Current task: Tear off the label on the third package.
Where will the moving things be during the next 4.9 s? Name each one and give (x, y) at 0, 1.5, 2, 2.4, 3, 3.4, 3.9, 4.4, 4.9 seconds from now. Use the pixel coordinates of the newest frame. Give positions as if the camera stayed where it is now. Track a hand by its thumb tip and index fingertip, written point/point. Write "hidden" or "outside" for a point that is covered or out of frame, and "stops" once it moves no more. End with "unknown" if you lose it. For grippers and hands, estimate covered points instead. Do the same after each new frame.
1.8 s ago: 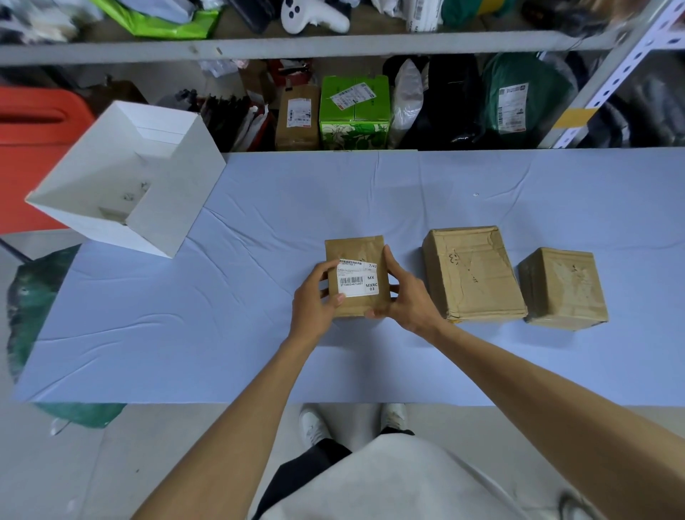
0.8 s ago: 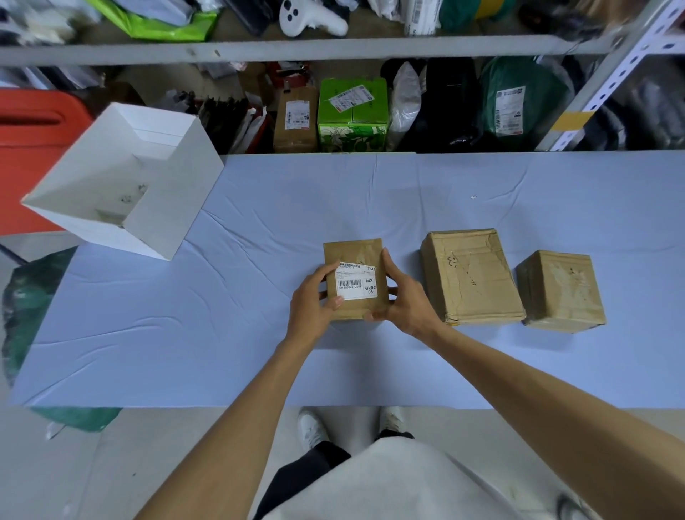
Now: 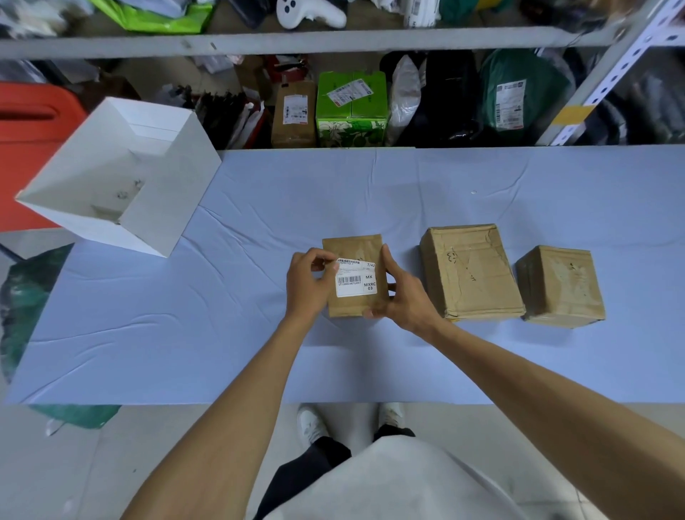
left hand: (335, 265)/(334, 258) (333, 254)/(332, 262) (333, 260)/(332, 256) (344, 262)/(340, 259) (341, 266)/(339, 266) (339, 267)/(340, 268) (338, 271)/(339, 273) stops

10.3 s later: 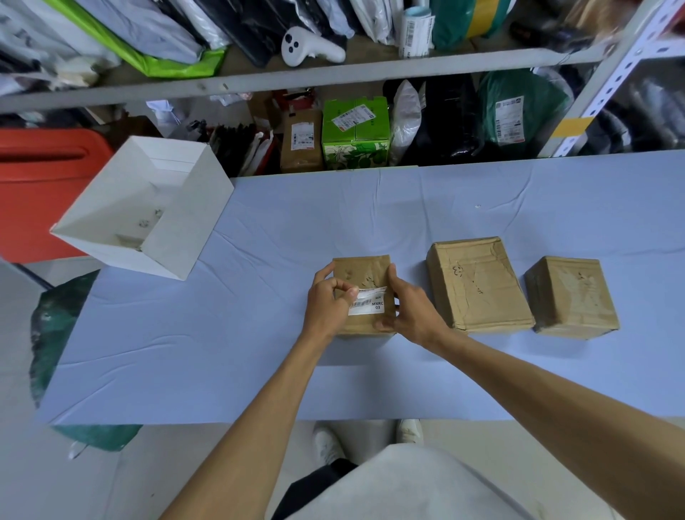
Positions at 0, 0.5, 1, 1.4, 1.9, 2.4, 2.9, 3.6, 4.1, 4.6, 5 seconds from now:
white barcode label: (368, 301) (368, 302) (365, 282) (330, 244) (339, 247) (337, 247) (337, 249) (339, 253) (339, 251) (336, 230) (358, 233)
left hand: (354, 288)/(356, 294) (354, 283)/(354, 292) (348, 277)/(345, 275) (344, 293)/(309, 248) (349, 307)/(321, 255) (351, 309)/(323, 255) (356, 310)/(323, 256) (348, 311)/(324, 256) (339, 305)/(326, 256) (332, 249)/(320, 229) (345, 248)/(333, 232)
right hand: (377, 323)/(390, 261) (378, 323)/(392, 260) (380, 321)/(391, 261) (382, 325)/(392, 261) (361, 316)/(392, 258) (359, 317)/(390, 259) (357, 304)/(391, 259) (344, 309)/(388, 274) (383, 278)/(391, 271) (382, 256)/(392, 242) (366, 247)/(372, 204)

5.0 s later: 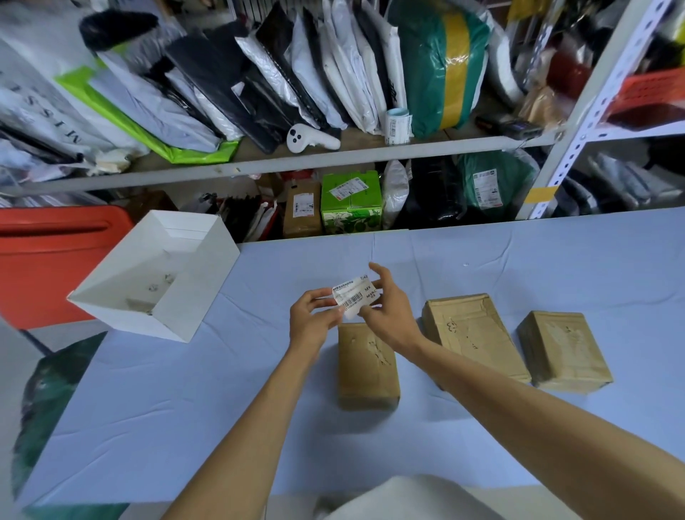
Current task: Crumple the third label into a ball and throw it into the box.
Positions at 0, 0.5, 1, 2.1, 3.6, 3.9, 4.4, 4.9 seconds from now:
white barcode label: (355, 294) (359, 310) (357, 304) (358, 299) (345, 308) (310, 312) (211, 339) hidden
left hand: (344, 308)/(332, 293) (350, 303)/(343, 298) (361, 300)/(351, 296) (358, 299)/(353, 291) (341, 310)/(343, 307) (309, 313)/(309, 313) (208, 344)/(210, 338) (102, 351)/(107, 345)
right hand: (363, 307)/(367, 268) (365, 299)/(365, 300) (366, 301)/(358, 291) (368, 300)/(358, 291) (343, 308)/(348, 299) (311, 315)/(313, 313) (216, 342)/(220, 335) (154, 340)/(153, 335)

